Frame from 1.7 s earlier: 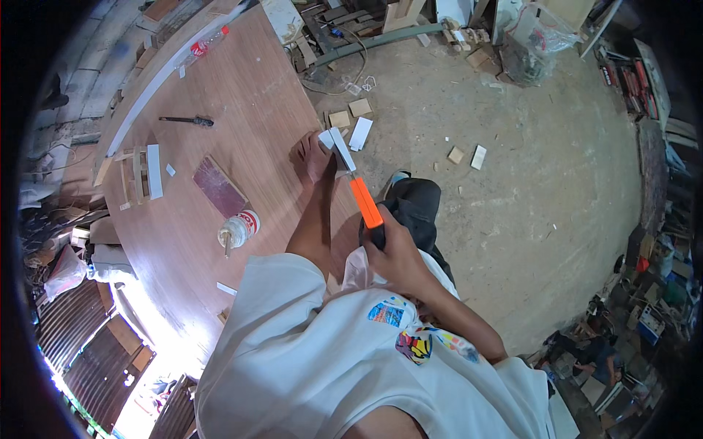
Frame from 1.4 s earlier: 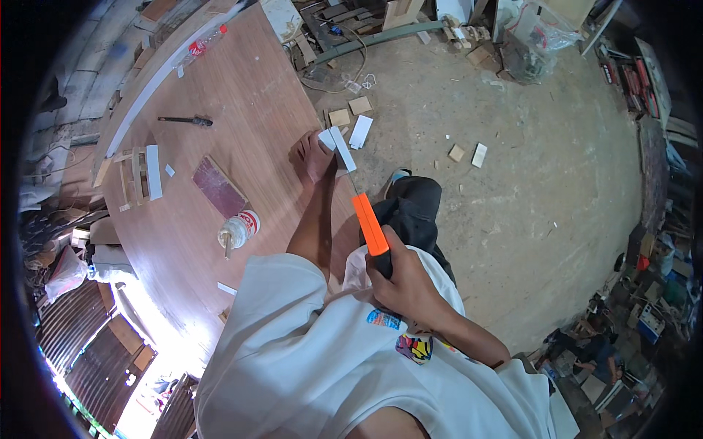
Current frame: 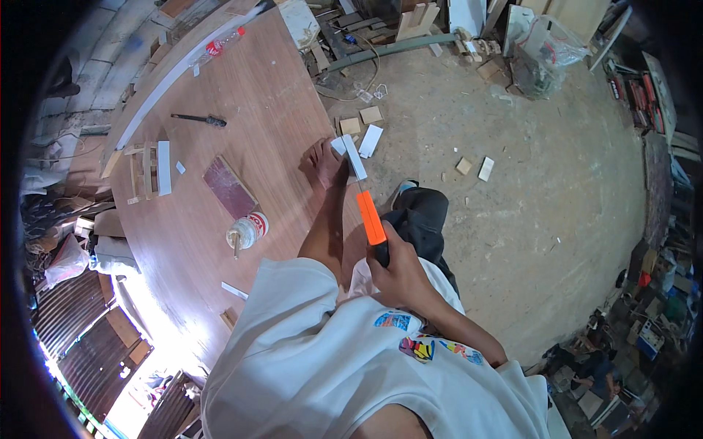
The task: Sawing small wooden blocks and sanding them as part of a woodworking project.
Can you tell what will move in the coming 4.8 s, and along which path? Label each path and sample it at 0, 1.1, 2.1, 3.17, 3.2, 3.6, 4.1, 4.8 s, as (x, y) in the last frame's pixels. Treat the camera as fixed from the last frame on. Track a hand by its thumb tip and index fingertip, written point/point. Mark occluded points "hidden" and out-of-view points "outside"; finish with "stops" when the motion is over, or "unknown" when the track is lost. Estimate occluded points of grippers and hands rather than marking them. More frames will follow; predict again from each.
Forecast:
hand saw with orange and black handle: (366, 202) (370, 211) (361, 183) (370, 202) (371, 203) (368, 189) (351, 172) (355, 175)
right hand: (372, 249)/(371, 232) (378, 263)/(377, 248) (369, 229)/(367, 214) (375, 245)/(372, 229) (374, 244)/(371, 228) (372, 235)/(372, 213) (361, 222)/(361, 205) (364, 223)/(363, 205)

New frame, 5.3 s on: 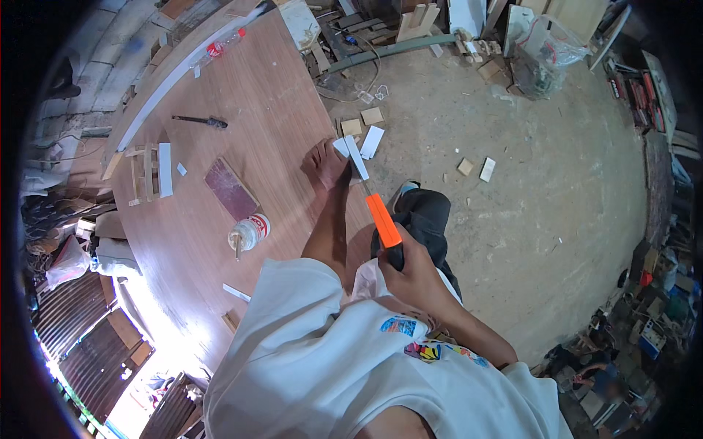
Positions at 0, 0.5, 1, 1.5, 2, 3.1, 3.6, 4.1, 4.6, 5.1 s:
hand saw with orange and black handle: (375, 204) (367, 186) (368, 190) (362, 181) (372, 204) (358, 182) (367, 176) (354, 178) (363, 169) (357, 175)
right hand: (378, 238)/(376, 225) (378, 240)/(375, 221) (373, 231)/(372, 218) (369, 230)/(367, 209) (381, 255)/(379, 235) (367, 224)/(366, 206) (368, 218)/(367, 203) stops

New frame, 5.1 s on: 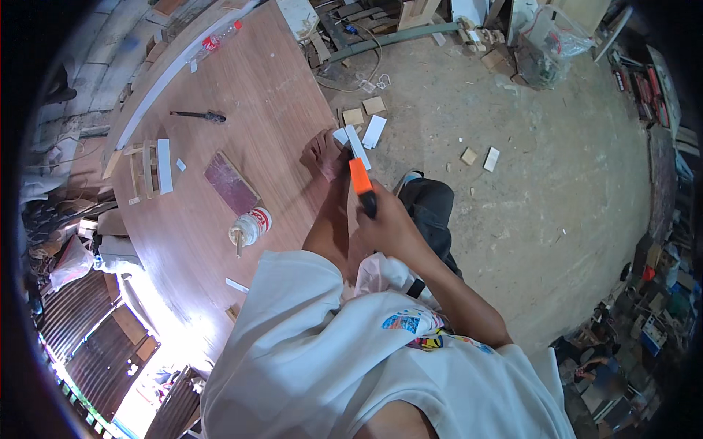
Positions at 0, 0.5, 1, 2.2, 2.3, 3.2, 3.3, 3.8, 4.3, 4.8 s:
hand saw with orange and black handle: (358, 168) (363, 160) (364, 172) (358, 149) (349, 144) (360, 150) (357, 145) (362, 157) (365, 164) (361, 167)
white-faced wooden block: hidden (349, 139) (350, 144) (346, 137) (344, 134) (358, 159) (357, 158) (357, 161) (358, 166) (358, 173)
right hand: (367, 207)/(367, 193) (366, 200)/(367, 185) (369, 206)/(367, 191) (361, 181)/(363, 175) (357, 178)/(360, 173) (328, 118)/(332, 120) (329, 115)/(331, 119) (327, 123)/(324, 131) (331, 131)/(334, 139) (334, 135)/(339, 142)

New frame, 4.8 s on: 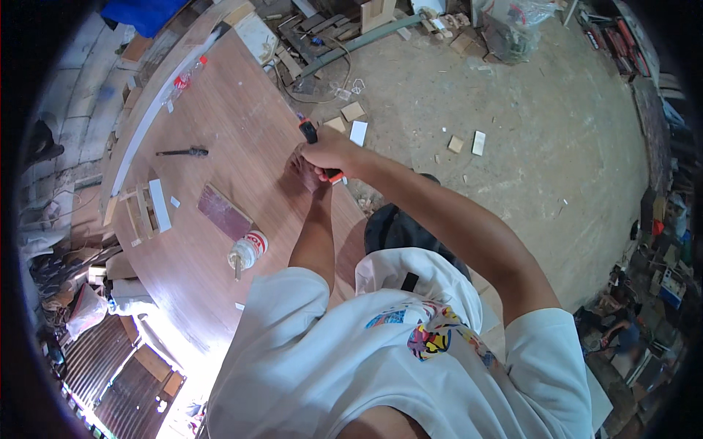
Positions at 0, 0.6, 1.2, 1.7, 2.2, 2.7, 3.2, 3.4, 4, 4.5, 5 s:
hand saw with orange and black handle: (335, 177) (335, 182) (349, 179) (340, 175) (356, 186) (341, 182) (332, 161) (336, 166) (339, 178) (336, 181) (381, 173)
white-faced wooden block: (342, 181) hidden hidden (312, 145) (314, 145) (312, 145) (340, 170) (337, 176) (331, 154) stops
left hand: (326, 151)/(313, 146) (324, 150)/(311, 144) (325, 149)/(313, 143) (326, 149)/(313, 142) (322, 153)/(312, 146) (325, 150)/(313, 146) (323, 150)/(310, 145) (322, 150)/(308, 144) (313, 149)/(308, 140) (315, 149)/(310, 140) (309, 149)/(306, 140)
right hand: (304, 150)/(310, 157) (312, 156)/(316, 162) (302, 151)/(311, 155) (313, 155)/(317, 158) (314, 161)/(318, 159) (321, 164)/(320, 164) (305, 143)/(308, 149) (315, 153)/(318, 158) (350, 215)/(351, 212) (349, 230)/(353, 228) (386, 242)/(394, 239)

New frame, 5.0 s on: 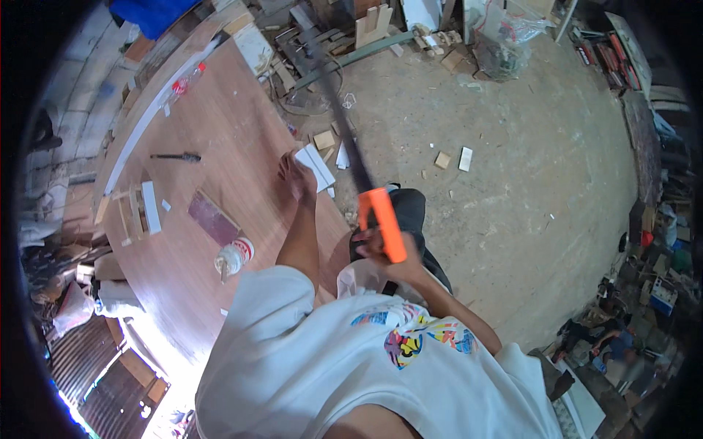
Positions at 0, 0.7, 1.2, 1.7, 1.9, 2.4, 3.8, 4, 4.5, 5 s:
hand saw with orange and black handle: (365, 184) (471, 262) (460, 253) (456, 255) (455, 253) (453, 252) (453, 253) (454, 253) (458, 223) (432, 169)
white-faced wooden block: (315, 168) (313, 170) (316, 147) (326, 145) (322, 143) (309, 162) (327, 170) (318, 179) stops
left hand: (298, 160)/(295, 151) (317, 178)/(296, 154) (306, 145)/(320, 148) (318, 148)/(317, 141) (302, 160)/(319, 131) (249, 180)/(337, 139) (328, 190)/(313, 150) (324, 206)/(302, 168) (319, 173)/(302, 158) (306, 166)/(303, 158)
right hand: (368, 251)/(375, 249) (455, 283)/(459, 283) (452, 279)/(452, 277) (450, 278)/(450, 278) (450, 276)/(450, 275) (449, 274)/(450, 274) (451, 276)/(450, 276) (452, 278)/(451, 278) (453, 254)/(455, 253) (428, 221)/(438, 208)

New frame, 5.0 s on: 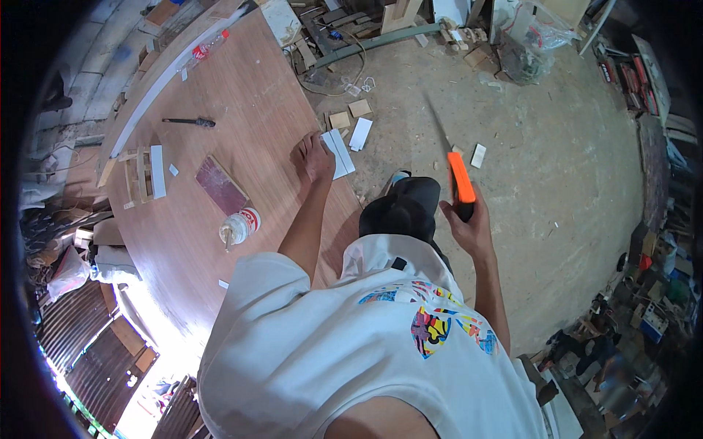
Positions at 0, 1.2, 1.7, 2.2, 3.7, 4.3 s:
hand saw with orange and black handle: (454, 157) (354, 206) (351, 156) (360, 178) (355, 174) (347, 157)
white-faced wooden block: (337, 154) (338, 153) (333, 142) (323, 139) (330, 140) (345, 170)
right hand: (444, 209)/(455, 197) (361, 274)/(367, 238) (339, 178)/(341, 171) (327, 147)/(329, 144) (327, 151)/(330, 144) (320, 130)/(327, 134)

